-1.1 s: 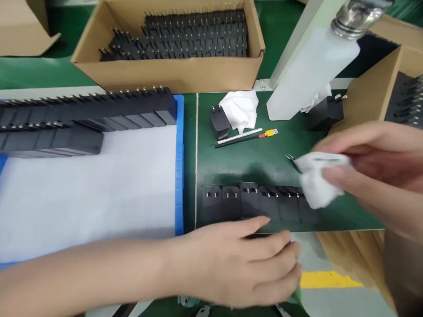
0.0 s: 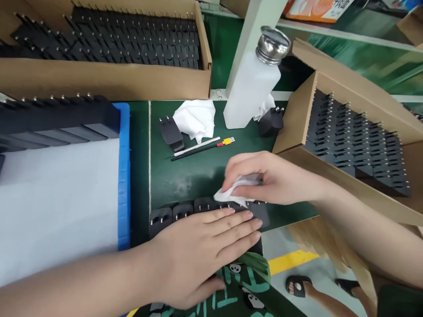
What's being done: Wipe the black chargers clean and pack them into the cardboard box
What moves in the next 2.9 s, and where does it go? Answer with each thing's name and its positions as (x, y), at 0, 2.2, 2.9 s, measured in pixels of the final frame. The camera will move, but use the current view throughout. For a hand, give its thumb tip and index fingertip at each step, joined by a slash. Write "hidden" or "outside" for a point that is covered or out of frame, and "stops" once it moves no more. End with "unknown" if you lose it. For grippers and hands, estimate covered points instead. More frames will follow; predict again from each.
white wiping cloth: (237, 190) (271, 229) (231, 240)
bunch of three black chargers: (183, 214) (182, 223) (189, 225)
left hand: (231, 282)/(258, 235) (188, 251)/(187, 187) (199, 234)/(204, 201)
right hand: (231, 190)/(223, 195) (281, 229)/(274, 222) (239, 258)/(217, 242)

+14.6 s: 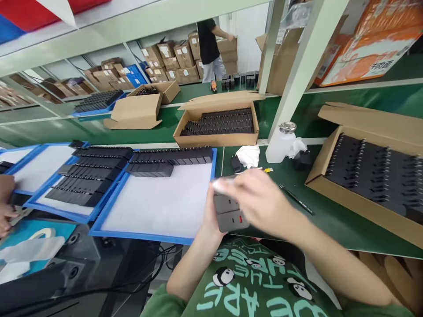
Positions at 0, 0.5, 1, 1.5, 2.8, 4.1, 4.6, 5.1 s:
white wiping cloth: (220, 186) (232, 179) (257, 173) hidden hidden hidden hidden (265, 181)
bunch of three black chargers: (229, 210) (225, 201) (227, 201) (246, 164) outside outside outside hidden
left hand: (211, 177)/(235, 185) (207, 177)/(230, 185) (210, 177)/(232, 185) (259, 172)/(255, 173) outside outside outside (263, 212)/(258, 185)
right hand: (247, 185)/(226, 181) (251, 176)/(233, 172) (266, 180)/(251, 175) (259, 195)/(255, 163) outside outside outside (381, 232)/(393, 199)

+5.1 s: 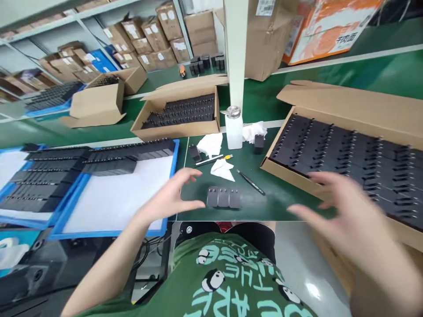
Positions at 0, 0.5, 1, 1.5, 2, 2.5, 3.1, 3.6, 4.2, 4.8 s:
black charger: (235, 199) (235, 198) (236, 198) (269, 201) (353, 250) outside outside outside stops
black charger: (223, 198) (224, 197) (224, 196) (222, 182) (304, 200) (392, 225) (348, 208) (379, 229) outside outside
black charger: (212, 197) (213, 198) (213, 195) (211, 193) (299, 227) (385, 260) (339, 236) (364, 255) (400, 283) outside
left hand: (203, 199)/(201, 174) (221, 212)/(224, 185) (224, 215)/(224, 180) (208, 179)/(227, 181) (287, 181)/(306, 203) (386, 215)/(396, 226) (314, 189)/(371, 218) (345, 183)/(377, 198) (401, 223)/(422, 257) outside
right hand: (300, 206)/(315, 176) (227, 211)/(228, 185) (231, 209)/(231, 185) (276, 214)/(266, 184) (408, 302)/(351, 223) outside outside (369, 267)/(388, 225) outside outside

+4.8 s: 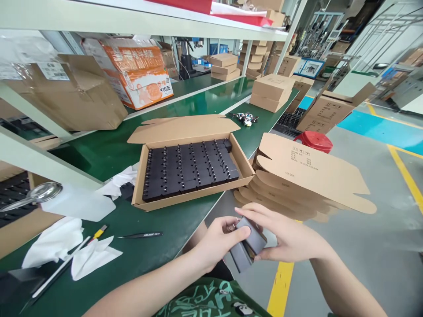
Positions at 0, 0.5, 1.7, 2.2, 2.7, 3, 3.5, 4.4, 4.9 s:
black charger: (252, 235) (241, 145) hidden hidden hidden hidden hidden hidden hidden
black charger: (239, 254) (214, 221) (236, 162) hidden hidden hidden hidden hidden hidden
left hand: (251, 227)/(248, 228) (215, 194)/(220, 208) (246, 157)/(244, 150) (63, 265)/(35, 257) unknown
right hand: (259, 262)/(240, 214) (241, 147)/(241, 138) (269, 162)/(269, 143) unknown

